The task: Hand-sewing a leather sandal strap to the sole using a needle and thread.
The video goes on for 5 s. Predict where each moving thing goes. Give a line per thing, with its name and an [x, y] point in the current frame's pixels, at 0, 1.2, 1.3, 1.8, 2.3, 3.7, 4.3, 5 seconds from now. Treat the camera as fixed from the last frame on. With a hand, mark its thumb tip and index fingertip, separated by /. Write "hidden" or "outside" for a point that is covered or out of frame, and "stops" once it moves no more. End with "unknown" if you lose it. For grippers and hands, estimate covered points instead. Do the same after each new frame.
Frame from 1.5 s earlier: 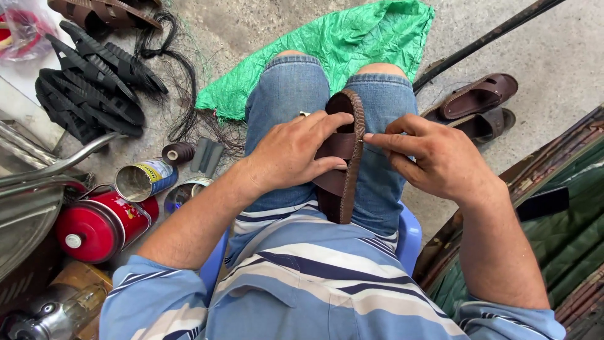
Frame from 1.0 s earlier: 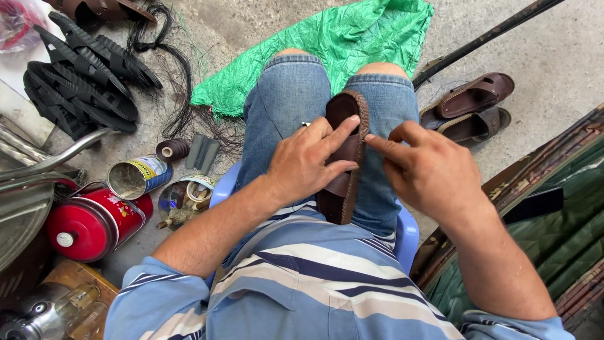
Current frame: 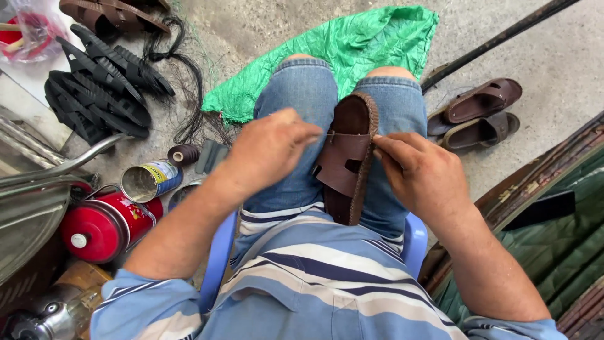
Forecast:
brown leather sandal: [348, 160] [353, 163] [353, 163] [353, 172] [356, 161] stops
brass-handled sewing awl: [372, 139] [374, 142] [376, 141] [394, 146] [381, 158] [405, 150] [384, 140] [376, 140]
dark sewing thread: [335, 134] hidden hidden [385, 142] [366, 151] [355, 136] [306, 123] [332, 130]
left hand: [316, 143]/[319, 135] [342, 134]/[379, 133] [342, 132]/[382, 132] [375, 156]/[386, 137] [358, 162]/[364, 157] [340, 138]/[357, 118] [283, 87]/[278, 75] [368, 155]/[353, 145]
right hand: [382, 153]/[377, 143] [380, 162]/[374, 145] [390, 171]/[378, 146] [410, 177]/[399, 133] [377, 157]/[381, 152] [382, 144]/[379, 139] [409, 154]/[384, 132] [378, 152]/[381, 145]

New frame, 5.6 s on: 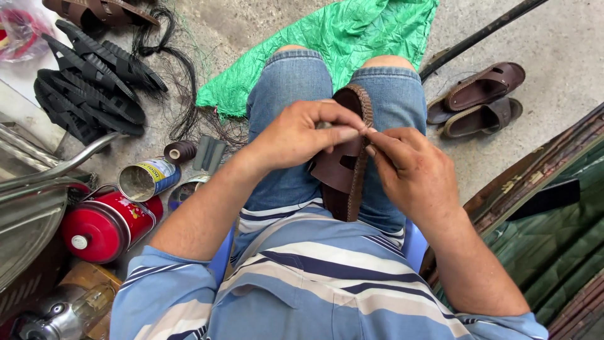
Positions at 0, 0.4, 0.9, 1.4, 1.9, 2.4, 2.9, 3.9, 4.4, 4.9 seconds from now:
brass-handled sewing awl: [366, 135] [363, 130] [414, 136] [414, 153] [523, 160] [412, 140] [407, 142] [394, 137] [372, 130] [372, 128]
dark sewing thread: [351, 132] [359, 124] [392, 137] [382, 146] [399, 125] [347, 131] [353, 132] [297, 111] [274, 110] [274, 110]
left hand: [351, 130]/[363, 124] [344, 124]/[362, 110] [356, 140]/[377, 121] [366, 142]/[366, 138] [349, 155]/[350, 149] [317, 136]/[310, 133] [342, 145]/[347, 109] [235, 80]/[210, 40] [353, 157]/[354, 110] [374, 156]/[364, 108]
right hand: [372, 149]/[369, 136] [367, 153]/[366, 133] [440, 170]/[418, 134] [389, 142]/[385, 150] [558, 127]/[556, 115] [384, 133]/[383, 127] [378, 131]/[376, 126] [418, 152]/[396, 133] [405, 142]/[373, 128] [393, 142]/[374, 125]

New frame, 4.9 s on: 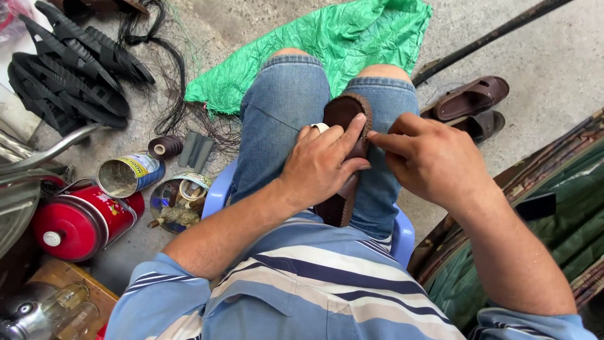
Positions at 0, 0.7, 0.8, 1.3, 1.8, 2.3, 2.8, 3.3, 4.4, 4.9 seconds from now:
brass-handled sewing awl: [368, 137] [360, 136] [362, 138] [363, 140] [365, 138] [388, 137] [418, 144] [372, 155] [408, 143] [412, 146]
dark sewing thread: [274, 118] [346, 140] [340, 141] [355, 140] [362, 139] [387, 139] [384, 139] [364, 150] [346, 139] [346, 139]
left hand: [368, 165]/[361, 117] [333, 156]/[339, 130] [312, 148]/[315, 141] [347, 132]/[356, 117] [344, 138]/[376, 129] [372, 159]/[383, 131] [361, 140]/[367, 132] [353, 157]/[357, 152] [337, 161]/[350, 125] [320, 135]/[332, 128]
right hand: [388, 153]/[370, 134] [376, 156]/[370, 144] [378, 156]/[370, 143] [373, 157]/[369, 141] [376, 162]/[368, 141] [417, 170]/[394, 134] [391, 134]/[393, 126] [371, 156]/[376, 151] [383, 134]/[377, 126] [389, 143]/[383, 127]

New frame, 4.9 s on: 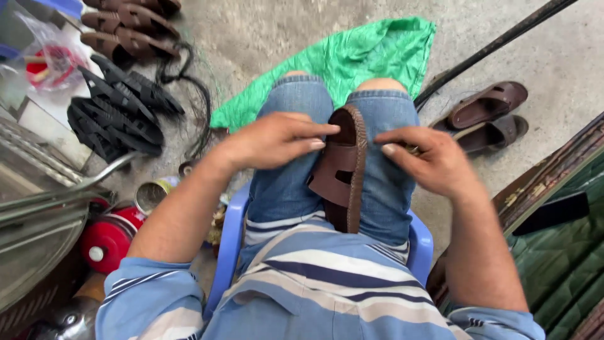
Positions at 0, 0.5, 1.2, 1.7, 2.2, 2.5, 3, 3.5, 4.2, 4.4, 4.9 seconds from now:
brown leather sandal: [342, 169] [340, 186] [341, 170] [347, 169] [342, 169] stops
brass-handled sewing awl: [409, 148] [424, 109] [365, 141] [364, 141] [358, 142] [361, 140] [362, 140] [363, 141] [415, 147] [402, 151] [566, 142]
dark sewing thread: [340, 144] [384, 157] hidden hidden [350, 147] [337, 152] [353, 144] [355, 142] [344, 145] [344, 145] [391, 137]
left hand: [319, 142]/[330, 136] [356, 162]/[361, 147] [349, 163]/[347, 137] [360, 158]/[355, 152] [346, 158]/[345, 149] [319, 163]/[319, 163] [346, 139]/[345, 122] [346, 142]/[366, 127] [327, 151]/[337, 112] [324, 155]/[337, 112] [302, 128]/[316, 109]
right hand: [387, 147]/[380, 133] [396, 112]/[389, 83] [395, 148]/[365, 137] [386, 146]/[367, 137] [377, 150]/[365, 139] [388, 157]/[367, 138] [380, 156]/[367, 137] [376, 160]/[366, 144] [384, 152]/[386, 145] [380, 152]/[373, 148] [479, 116]/[487, 104]

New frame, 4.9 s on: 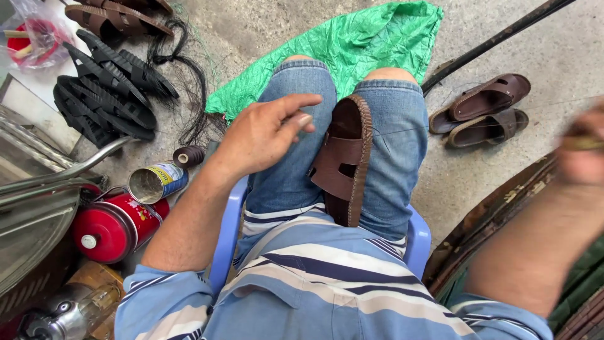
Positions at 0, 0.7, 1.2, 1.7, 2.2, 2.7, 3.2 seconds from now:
brass-handled sewing awl: [578, 143] [416, 137] [409, 141] [434, 107] [371, 129] stops
dark sewing thread: [396, 131] [349, 139] [349, 135] [286, 121] hidden hidden hidden
left hand: [306, 119]/[321, 100] [296, 144]/[314, 152] [335, 135]/[350, 125] [208, 78]/[208, 77] [356, 145]/[353, 124] [361, 143]/[362, 135] [361, 145]/[364, 138]
right hand: [489, 112]/[497, 100] [388, 132]/[385, 126] [382, 135]/[379, 129] [442, 127]/[425, 100] [404, 140]/[373, 128] [397, 142]/[376, 123] [393, 135]/[371, 126]

